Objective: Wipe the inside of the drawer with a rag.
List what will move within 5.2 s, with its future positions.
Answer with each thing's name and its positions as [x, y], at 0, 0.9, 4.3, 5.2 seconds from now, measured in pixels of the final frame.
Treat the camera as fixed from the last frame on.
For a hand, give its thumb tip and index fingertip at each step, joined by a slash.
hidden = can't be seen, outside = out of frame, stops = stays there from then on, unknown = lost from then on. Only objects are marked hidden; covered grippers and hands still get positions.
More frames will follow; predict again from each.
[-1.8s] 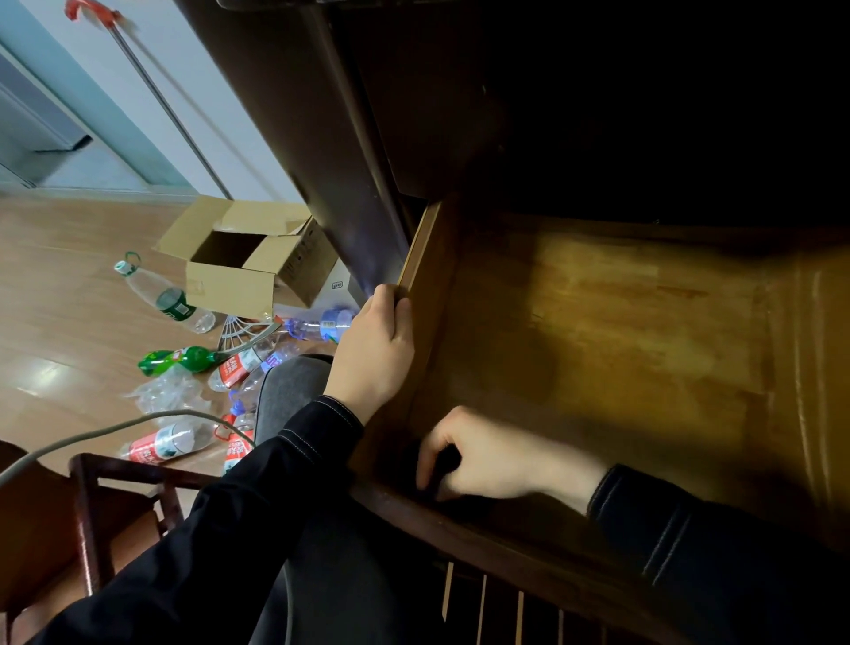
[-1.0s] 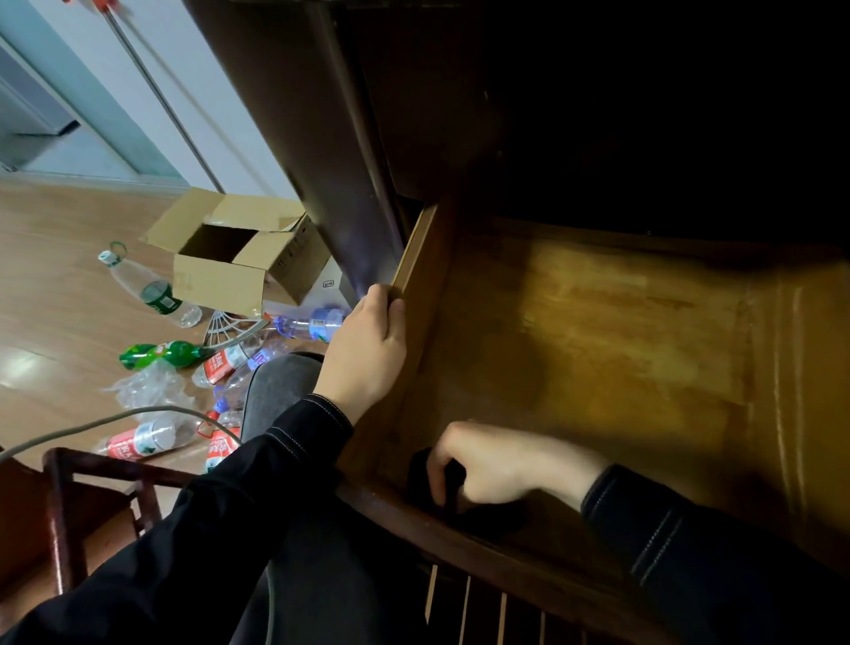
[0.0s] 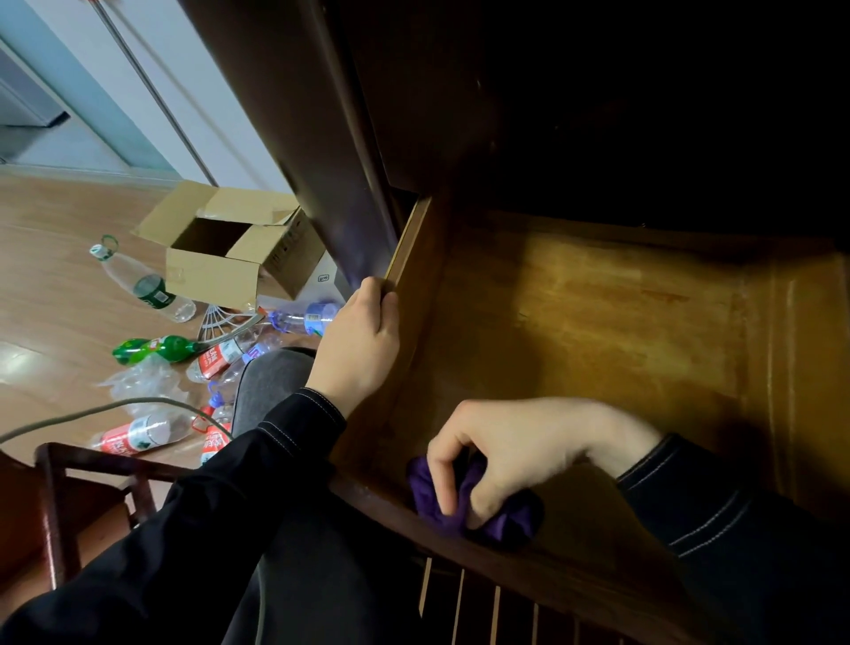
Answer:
purple rag: [469, 503] [484, 507] [501, 513] [542, 525]
left hand: [393, 289]/[394, 302] [393, 288]/[393, 300] [548, 542]/[555, 518] [575, 557]/[578, 528]
right hand: [459, 519]/[442, 509] [481, 518]/[460, 513] [742, 328]/[744, 350] [741, 324]/[747, 346]

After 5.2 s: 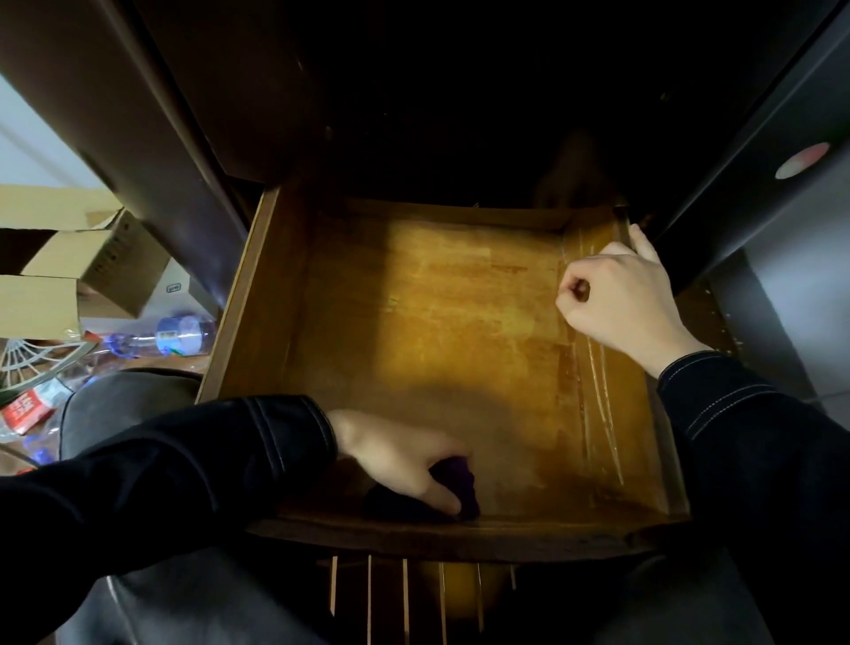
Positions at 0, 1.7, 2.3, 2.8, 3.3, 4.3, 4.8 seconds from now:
purple rag: [432, 491] hidden hidden [479, 494] [489, 498] [476, 492] [487, 491]

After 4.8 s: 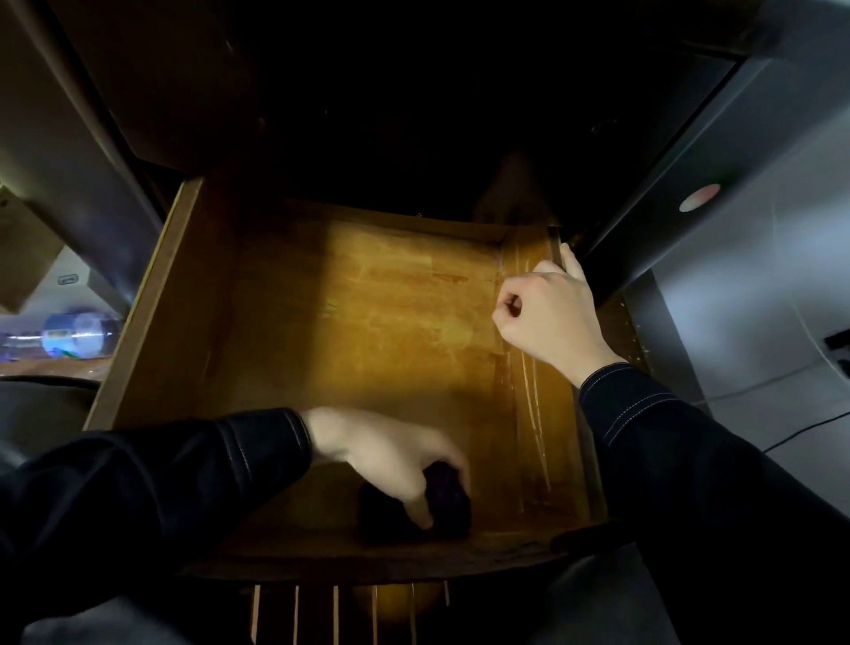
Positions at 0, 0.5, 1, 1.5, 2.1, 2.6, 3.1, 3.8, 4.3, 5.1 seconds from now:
purple rag: [422, 504] [429, 513] [465, 505] [465, 509] [499, 500] [495, 504] [545, 499] [472, 466] [487, 298] [479, 270]
left hand: [435, 522]/[469, 501] [457, 520]/[484, 499] [473, 509]/[509, 499] [477, 513]/[508, 495] [483, 510]/[531, 495] [499, 507]/[528, 491] [517, 514]/[567, 498] [485, 454]/[493, 434] [477, 333]/[493, 312] [481, 267]/[482, 246]
right hand: [498, 299]/[503, 316] [499, 300]/[503, 317] [501, 299]/[505, 316] [500, 299]/[505, 315] [499, 299]/[503, 316] [498, 297]/[503, 314] [498, 298]/[503, 314] [516, 287]/[513, 289] [546, 282]/[570, 251] [550, 280]/[566, 267]

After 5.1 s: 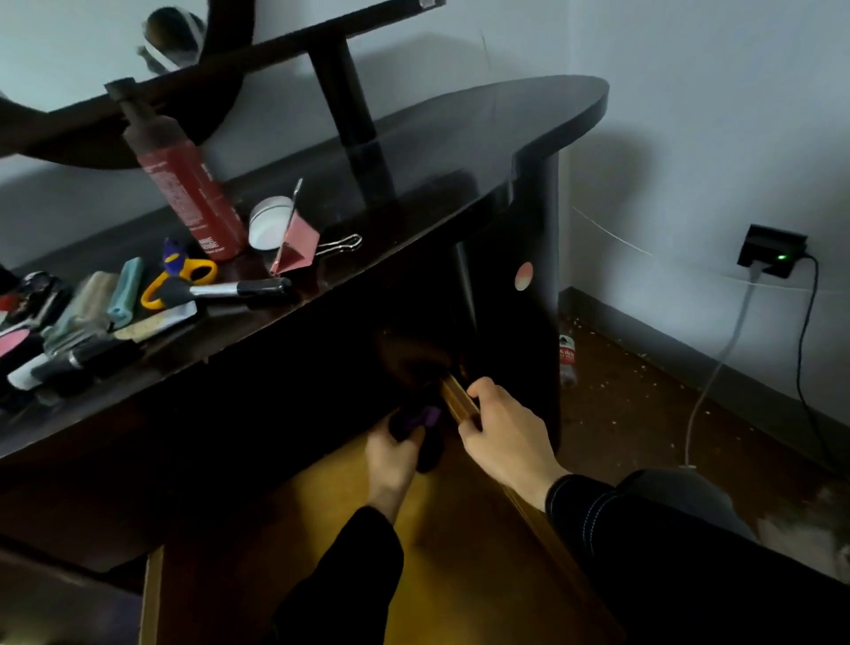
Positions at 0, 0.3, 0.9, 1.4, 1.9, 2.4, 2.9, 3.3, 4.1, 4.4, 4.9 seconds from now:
purple rag: [421, 432] [427, 405] [439, 424] [444, 432] [440, 422] [439, 413] [440, 417] [440, 413] [448, 413] [455, 444] [455, 437]
left hand: [421, 429]/[411, 412] [433, 411]/[428, 400] [443, 426]/[432, 405] [439, 436]/[436, 412] [434, 418]/[415, 395] [436, 422]/[421, 395] [448, 431]/[433, 401] [445, 416]/[432, 399] [450, 426]/[434, 390] [461, 473]/[457, 437] [463, 459]/[454, 434]
right hand: [462, 414]/[468, 394] [463, 413]/[470, 397] [460, 418]/[462, 401] [462, 420]/[458, 403] [465, 419]/[461, 399] [463, 418]/[460, 397] [464, 419]/[461, 403] [463, 420]/[463, 403] [483, 405]/[468, 398] stops

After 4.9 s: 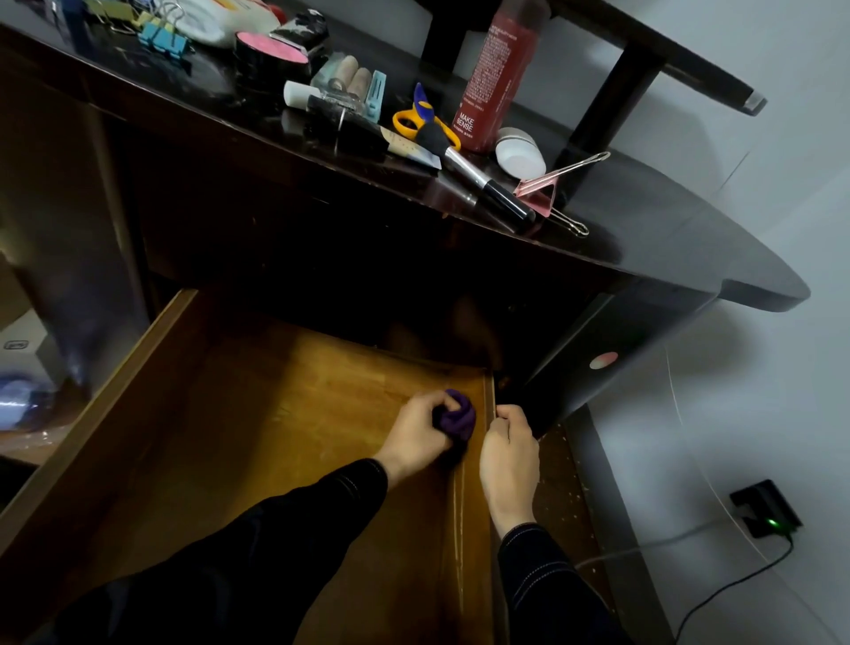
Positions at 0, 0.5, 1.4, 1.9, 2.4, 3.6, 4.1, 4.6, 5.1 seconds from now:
purple rag: [456, 422] [454, 429] [460, 437] [475, 424] [475, 431] [462, 479] [468, 478] [455, 509] [444, 535]
left hand: [446, 442]/[457, 418] [444, 450]/[457, 423] [453, 456]/[468, 426] [472, 451]/[481, 416] [469, 464]/[481, 435] [459, 498]/[467, 468] [464, 512]/[471, 479] [449, 547]/[457, 510] [429, 569]/[445, 536]
right hand: [499, 420]/[488, 407] [495, 443]/[492, 433] [502, 444]/[481, 447] [501, 444]/[485, 440] [501, 446]/[478, 449] [500, 444]/[475, 454] [503, 444]/[478, 451] stops

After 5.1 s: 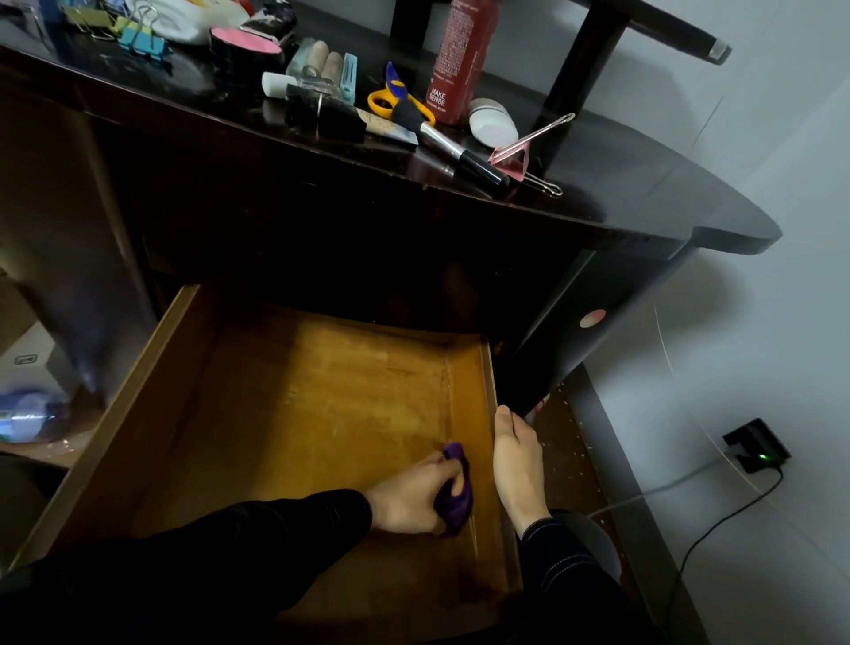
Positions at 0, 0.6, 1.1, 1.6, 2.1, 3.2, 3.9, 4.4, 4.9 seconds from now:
purple rag: [454, 491] [473, 479] [467, 495] [459, 507] [459, 560] [456, 559] [485, 552] [468, 531] [444, 529]
left hand: [444, 521]/[456, 491] [475, 511]/[477, 476] [467, 527]/[466, 493] [458, 549]/[459, 514] [459, 581]/[466, 553] [450, 584]/[471, 571] [492, 577]/[504, 570] [472, 534]/[479, 528] [443, 510]/[457, 512]

